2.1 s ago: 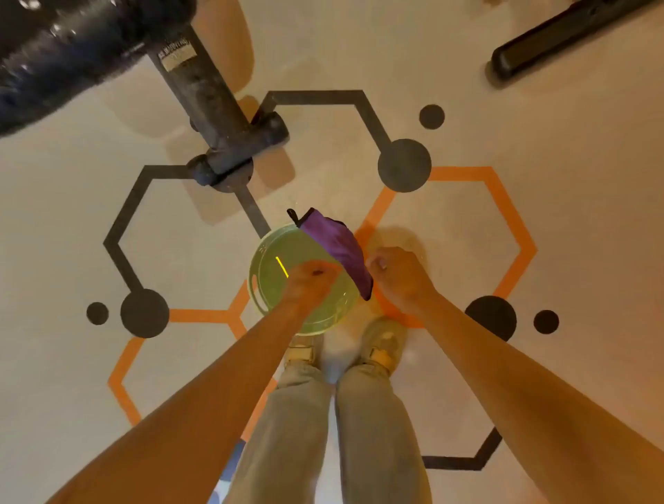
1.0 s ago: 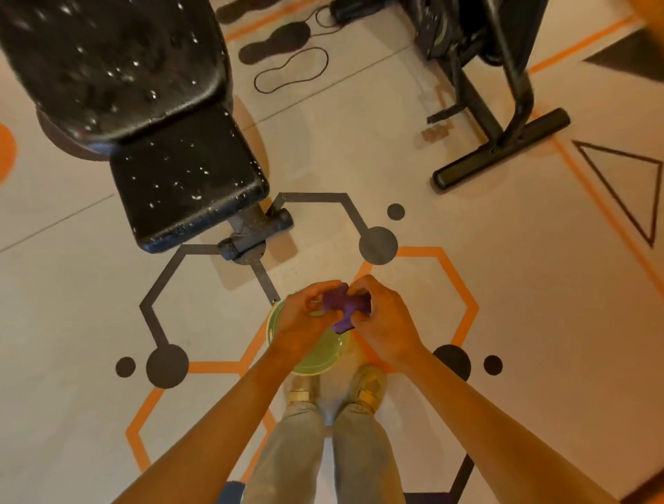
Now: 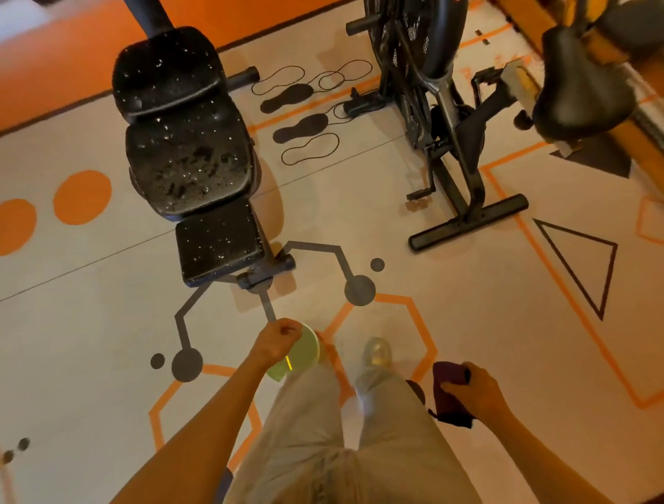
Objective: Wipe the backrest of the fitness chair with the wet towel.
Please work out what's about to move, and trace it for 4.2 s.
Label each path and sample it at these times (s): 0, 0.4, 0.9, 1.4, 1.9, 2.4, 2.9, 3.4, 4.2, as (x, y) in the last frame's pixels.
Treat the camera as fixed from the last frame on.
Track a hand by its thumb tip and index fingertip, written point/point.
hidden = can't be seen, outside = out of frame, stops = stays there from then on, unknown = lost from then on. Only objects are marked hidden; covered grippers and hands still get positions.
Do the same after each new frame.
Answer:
purple towel with black trim: (450, 392) (451, 272) (443, 191) (367, 67) (265, 32) (202, 25) (181, 30) stops
left hand: (299, 335)/(301, 332) (287, 352)/(291, 349) (281, 188)/(285, 190) (269, 147)/(274, 143) (204, 93)/(209, 96) (174, 58)/(178, 57) (172, 45)/(165, 41) (163, 54)/(156, 48) (161, 56)/(154, 52)
right hand: (442, 384)/(456, 372) (445, 269)/(455, 262) (436, 185)/(447, 185) (360, 63)/(368, 62) (256, 27)/(262, 27) (198, 19)/(199, 12) (179, 25)/(173, 17) (180, 36)/(176, 27) (178, 36)/(173, 25)

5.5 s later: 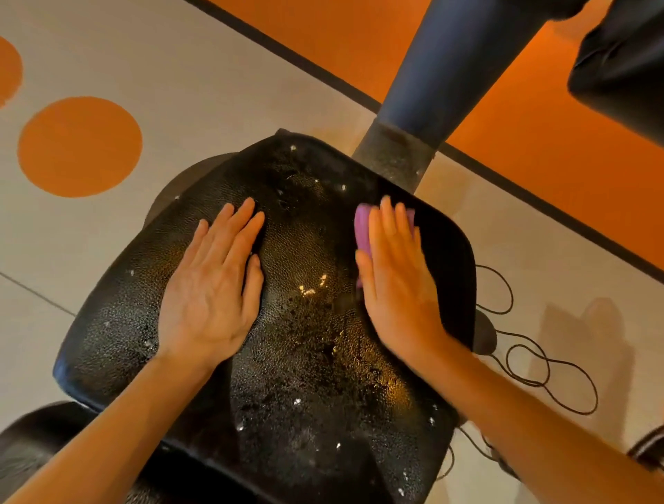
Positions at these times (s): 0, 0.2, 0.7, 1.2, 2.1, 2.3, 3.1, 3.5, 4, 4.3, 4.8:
purple towel with black trim: (378, 229) (371, 199) (425, 222) (415, 195) (380, 176) (282, 132) (278, 141) (270, 147) (245, 172) (260, 152) (180, 211)
left hand: (257, 256)/(257, 212) (258, 255)/(257, 213) (255, 257)/(255, 212) (260, 256)/(258, 211) (258, 255)/(258, 212) (257, 256)/(257, 212) (258, 253)/(258, 211) (257, 255)/(256, 212) (174, 308)/(141, 264) (176, 306)/(143, 261) (172, 308)/(137, 261)
right hand: (366, 249)/(380, 210) (353, 220)/(372, 186) (413, 243)/(429, 208) (408, 206)/(410, 186) (382, 161)/(375, 174) (281, 122)/(275, 116) (278, 157)/(268, 118) (264, 167)/(258, 126) (235, 198)/(229, 154) (257, 172)/(238, 133) (194, 236)/(159, 197)

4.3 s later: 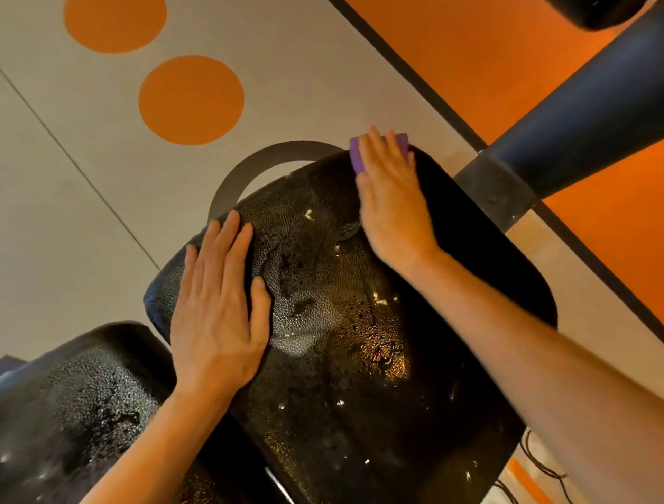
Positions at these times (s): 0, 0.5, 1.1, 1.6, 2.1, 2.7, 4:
purple towel with black trim: (376, 155) (289, 189) (346, 279) (315, 248) (360, 181) (430, 311) (190, 256)
left hand: (262, 275)/(246, 225) (258, 275)/(241, 223) (256, 274)/(239, 224) (255, 274)/(240, 223) (255, 273)/(240, 224) (256, 275)/(241, 226) (194, 332)/(159, 279)
right hand: (367, 173)/(361, 131) (294, 216)/(276, 171) (346, 315)/(332, 266) (314, 275)/(301, 229) (353, 202)/(355, 158) (419, 335)/(421, 286) (201, 289)/(169, 246)

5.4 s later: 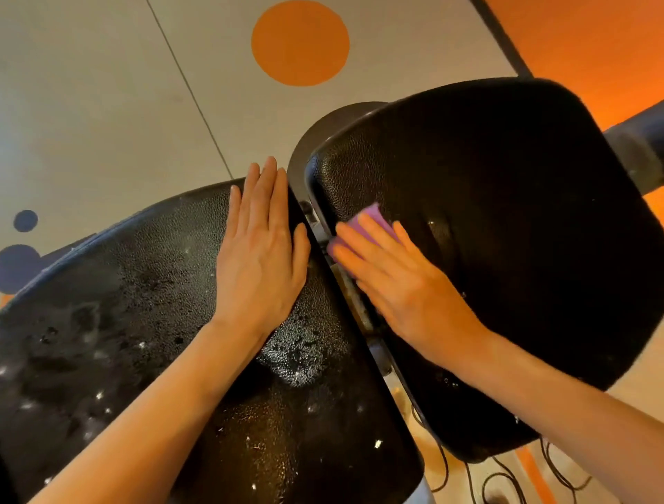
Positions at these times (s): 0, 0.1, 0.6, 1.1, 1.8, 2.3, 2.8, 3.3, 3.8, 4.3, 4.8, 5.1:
purple towel with black trim: (360, 234) (394, 304) (394, 308) (410, 232) (470, 297) (504, 338) (486, 352) (428, 370) (523, 332) (530, 427) (548, 408) (639, 309)
left hand: (299, 218)/(275, 164) (298, 219)/(275, 165) (313, 237)/(304, 177) (391, 304)/(366, 246) (391, 306)/(366, 248) (389, 304)/(366, 249) (392, 305)/(368, 248) (387, 300)/(368, 247) (458, 380)/(467, 323) (465, 394)/(470, 332) (485, 396)/(503, 339) (504, 385)/(526, 336)
right hand: (371, 275)/(343, 240) (410, 348)/(369, 311) (414, 338)/(375, 300) (418, 260)/(395, 216) (474, 338)/(465, 280) (498, 361)/(495, 318) (480, 385)/(476, 331) (433, 401)/(409, 352) (500, 356)/(529, 313) (506, 440)/(536, 398) (505, 416)/(544, 386) (623, 318)/(638, 285)

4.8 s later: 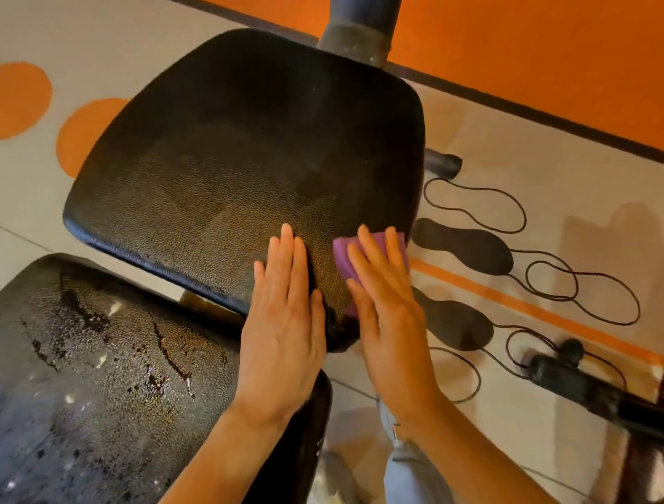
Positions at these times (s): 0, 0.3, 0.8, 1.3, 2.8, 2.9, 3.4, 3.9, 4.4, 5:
purple towel with black trim: (365, 258) (397, 136) (381, 141) (398, 137) (366, 331) (379, 308) (419, 230) (430, 194) (437, 179) (417, 103)
left hand: (314, 287)/(298, 236) (329, 268)/(318, 220) (334, 265)/(322, 214) (337, 265)/(326, 212) (356, 282)/(371, 235) (356, 283)/(371, 235) (360, 268)/(378, 225) (393, 177)/(401, 142) (401, 168)/(406, 135) (393, 109)/(394, 76)
right hand: (346, 290)/(347, 245) (391, 151)/(384, 120) (380, 168)/(372, 126) (394, 157)/(394, 121) (353, 346)/(379, 307) (372, 317)/(394, 280) (414, 241)/(422, 209) (424, 205)/(428, 177) (439, 186)/(447, 159) (429, 101)/(417, 84)

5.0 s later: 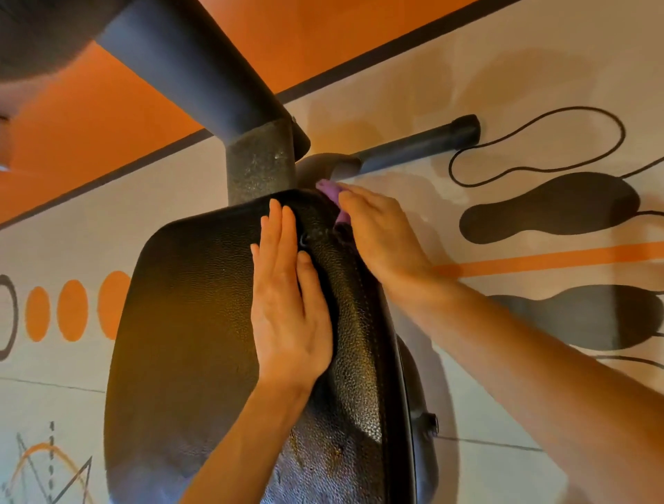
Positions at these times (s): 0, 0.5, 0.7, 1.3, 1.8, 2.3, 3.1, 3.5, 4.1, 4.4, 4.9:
purple towel with black trim: (334, 200) (332, 203) (374, 268) (291, 191) (273, 189) (110, 258) (91, 274) (117, 257) (120, 299) (120, 270) (97, 330)
left hand: (300, 253)/(282, 207) (299, 257)/(284, 207) (300, 250)/(284, 203) (299, 254)/(281, 206) (249, 287)/(226, 241) (114, 388)/(86, 349) (90, 377)/(78, 357) (88, 361)/(106, 345) (95, 359)/(129, 360) (101, 359)/(130, 361) (93, 360)/(125, 364)
right hand: (345, 190)/(321, 177) (345, 200)/(323, 180) (383, 288)/(368, 245) (289, 176)/(279, 204) (252, 181)/(241, 170) (79, 261)/(110, 253) (78, 280)/(76, 272) (107, 262)/(107, 258) (107, 295)/(129, 300) (117, 257)/(114, 274) (89, 350)/(113, 354)

